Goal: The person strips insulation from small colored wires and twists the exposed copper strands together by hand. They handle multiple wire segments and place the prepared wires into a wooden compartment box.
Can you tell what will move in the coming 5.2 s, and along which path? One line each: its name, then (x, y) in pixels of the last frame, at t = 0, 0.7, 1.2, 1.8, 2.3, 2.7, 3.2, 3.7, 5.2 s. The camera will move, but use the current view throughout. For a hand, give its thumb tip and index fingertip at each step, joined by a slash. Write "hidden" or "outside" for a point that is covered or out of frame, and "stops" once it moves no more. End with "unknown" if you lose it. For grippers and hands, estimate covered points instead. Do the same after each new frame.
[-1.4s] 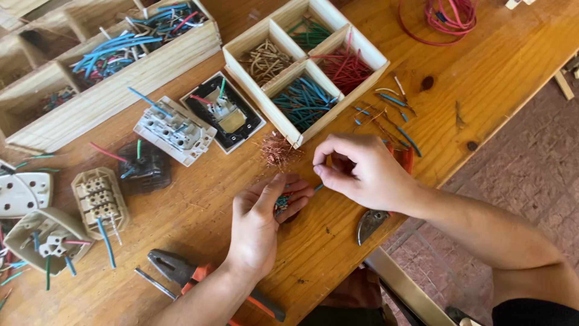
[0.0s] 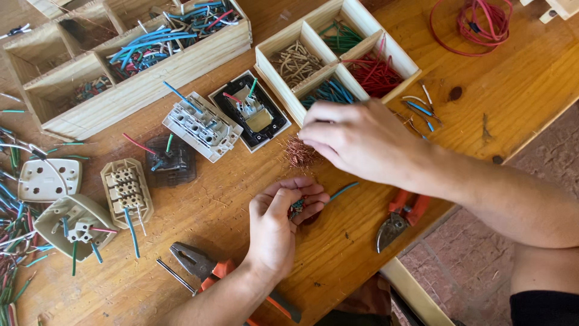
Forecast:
handful of small colored wire bits: (296, 207) (302, 208) (302, 209) (303, 208) (291, 204) (257, 186) (250, 177) (304, 187) hidden
left hand: (299, 190)/(312, 182) (305, 187)/(318, 186) (305, 188)/(320, 187) (306, 187)/(320, 186) (264, 169)/(302, 174) (222, 159)/(265, 160) (219, 145)/(256, 149) (286, 152)/(319, 163) (314, 186)/(325, 190)
right hand: (310, 143)/(304, 137) (304, 131)/(312, 134) (304, 136)/(310, 136) (310, 136)/(307, 136) (300, 189)/(284, 181) (407, 137)/(405, 133) (369, 188)/(357, 188) (423, 125)/(419, 121) (323, 185)/(325, 184)

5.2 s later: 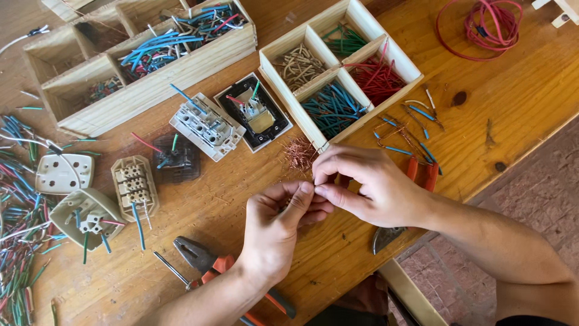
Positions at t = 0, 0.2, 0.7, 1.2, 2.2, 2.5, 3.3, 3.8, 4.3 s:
handful of small colored wire bits: hidden hidden hidden (280, 197) (282, 185) (235, 176) outside hidden hidden
tiny copper wire segment: (315, 188) (308, 179) (293, 166) hidden hidden hidden hidden hidden hidden
left hand: (311, 188)/(322, 192) (302, 181)/(314, 183) (289, 169)/(306, 168) (278, 167)/(296, 168) (229, 162)/(286, 157) (174, 159)/(239, 141) outside outside outside
right hand: (318, 188)/(320, 187) (315, 178)/(315, 177) (305, 168)/(287, 159) (318, 159)/(320, 157) (449, 171)/(440, 172) (346, 179)/(337, 171) (235, 81)/(237, 82) (238, 52)/(238, 50) (234, 17)/(227, 19)

